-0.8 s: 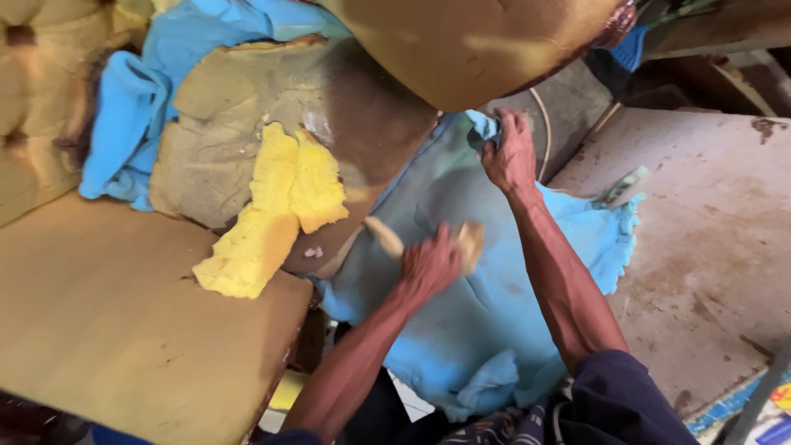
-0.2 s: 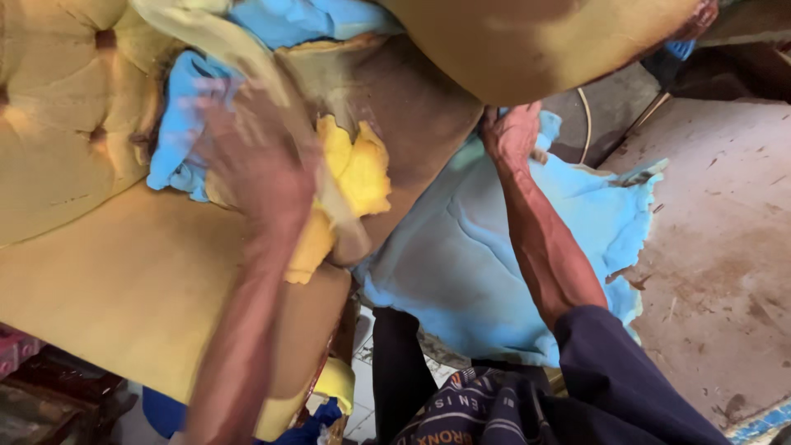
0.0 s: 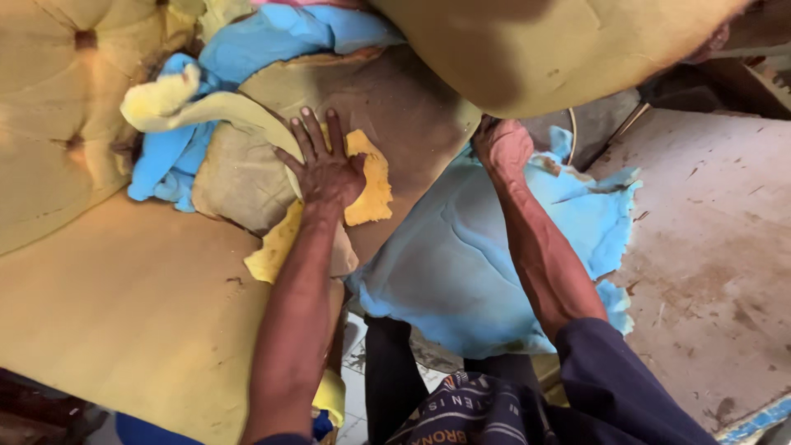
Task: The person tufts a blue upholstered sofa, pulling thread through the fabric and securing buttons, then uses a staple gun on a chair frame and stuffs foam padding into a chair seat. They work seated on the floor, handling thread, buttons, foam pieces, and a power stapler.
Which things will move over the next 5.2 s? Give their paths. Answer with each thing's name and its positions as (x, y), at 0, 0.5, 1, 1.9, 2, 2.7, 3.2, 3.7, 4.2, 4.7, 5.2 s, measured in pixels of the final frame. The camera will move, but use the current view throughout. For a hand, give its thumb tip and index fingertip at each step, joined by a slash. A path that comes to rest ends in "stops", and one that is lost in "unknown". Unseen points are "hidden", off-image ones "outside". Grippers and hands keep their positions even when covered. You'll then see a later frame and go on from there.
large blue foam sheet: (488, 253) (484, 246) (475, 240) (464, 245) (461, 241) (480, 243) (482, 232) (481, 232) (472, 240) (484, 233) (444, 243)
right hand: (483, 104)/(497, 113) (466, 140)/(489, 124) (460, 137)/(475, 139) (428, 182)/(451, 177) (427, 179)/(448, 172) (392, 207)/(428, 185) (393, 223)/(410, 222) (387, 240)/(409, 236) (376, 248)/(394, 254) (380, 236)/(403, 224) (352, 270)/(355, 268)

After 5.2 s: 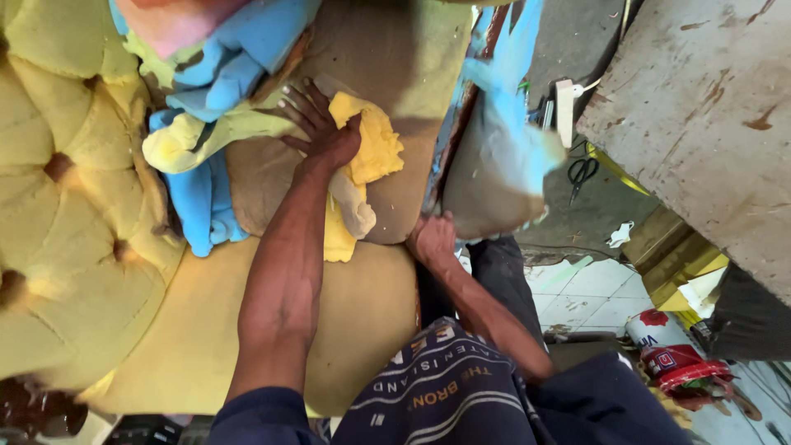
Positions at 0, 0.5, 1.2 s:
large blue foam sheet: (498, 148) (530, 140) (521, 142)
right hand: (414, 216)/(416, 212) (424, 203)/(440, 189) (419, 236)/(434, 216)

